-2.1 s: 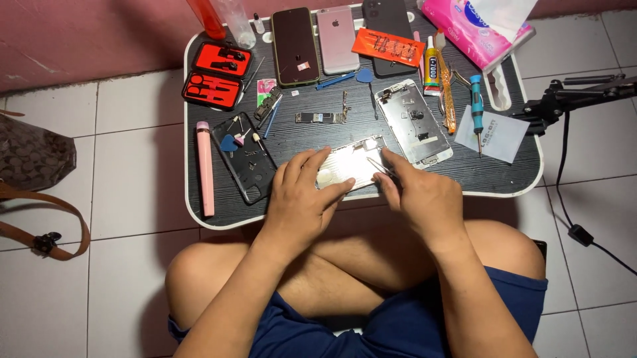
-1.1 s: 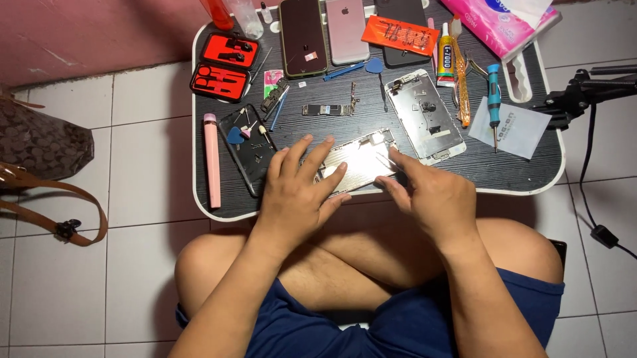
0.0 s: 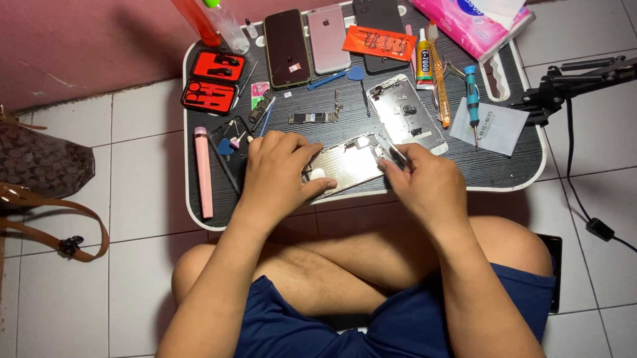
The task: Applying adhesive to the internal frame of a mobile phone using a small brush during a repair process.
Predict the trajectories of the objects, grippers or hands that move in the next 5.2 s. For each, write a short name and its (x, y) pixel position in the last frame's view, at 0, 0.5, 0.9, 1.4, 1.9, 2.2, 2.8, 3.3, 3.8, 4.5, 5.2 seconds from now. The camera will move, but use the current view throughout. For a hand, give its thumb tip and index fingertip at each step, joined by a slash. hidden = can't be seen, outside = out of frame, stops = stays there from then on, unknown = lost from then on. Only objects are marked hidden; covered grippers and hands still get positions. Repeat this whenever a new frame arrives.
open metal phone housing: (342, 165) (344, 166) (338, 167) (320, 166) (302, 199) (296, 203) (294, 202) (306, 197) (304, 198) (305, 198) (300, 191)
orange toothbrush: (440, 81) (440, 81) (439, 74) (458, 69) (345, 218) (364, 204) (367, 188) (334, 221) (351, 200) (334, 216) (337, 217)
thin metal pry tool: (397, 153) (390, 148) (387, 144) stops
left hand: (330, 184)/(320, 149) (311, 139)/(313, 126) (319, 201)/(307, 155) (298, 183)/(292, 142) (266, 209)/(279, 180) (263, 214)/(272, 185) (258, 215)/(269, 186) (272, 213)/(279, 184) (269, 210)/(279, 182) (269, 213)/(283, 182) (253, 210)/(278, 177)
right hand: (385, 167)/(396, 158) (395, 157)/(395, 156) (429, 97)/(445, 87) (457, 93)/(461, 85) (369, 250)/(345, 227) (383, 234)/(363, 212) (390, 225)/(371, 199) (364, 248)/(338, 226) (375, 236)/(354, 209) (359, 243)/(338, 219) (364, 246)/(343, 225)

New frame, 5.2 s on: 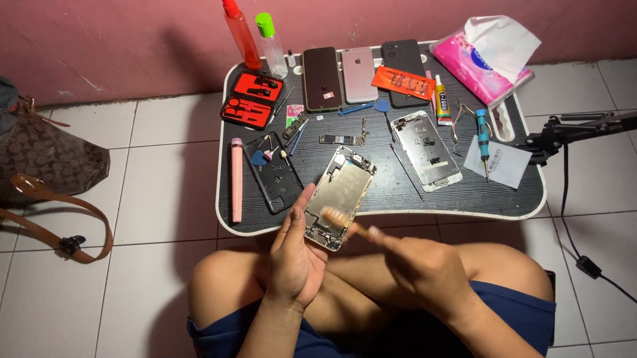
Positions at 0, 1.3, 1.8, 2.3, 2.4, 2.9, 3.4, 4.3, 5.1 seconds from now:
open metal phone housing: (337, 198) (341, 199) (343, 195) (314, 242) (288, 242) (236, 245) (238, 238) (305, 210) (269, 249)
orange toothbrush: (360, 230) (362, 240) (488, 129) (457, 124) stops
left hand: (296, 211)/(316, 185) (305, 209)/(319, 186) (306, 198)/(317, 185) (277, 235)/(287, 227) (246, 239)/(256, 229) (191, 251)/(201, 240) (195, 245)/(204, 233) (276, 206)/(281, 197) (234, 244)/(240, 240)
right hand: (388, 256)/(372, 234) (392, 260)/(372, 240) (512, 161)/(507, 143) (376, 151)/(371, 131) (327, 179)/(324, 152) (314, 173)/(294, 152) (307, 182)/(293, 163) (365, 156)/(387, 147) (307, 181)/(298, 161)

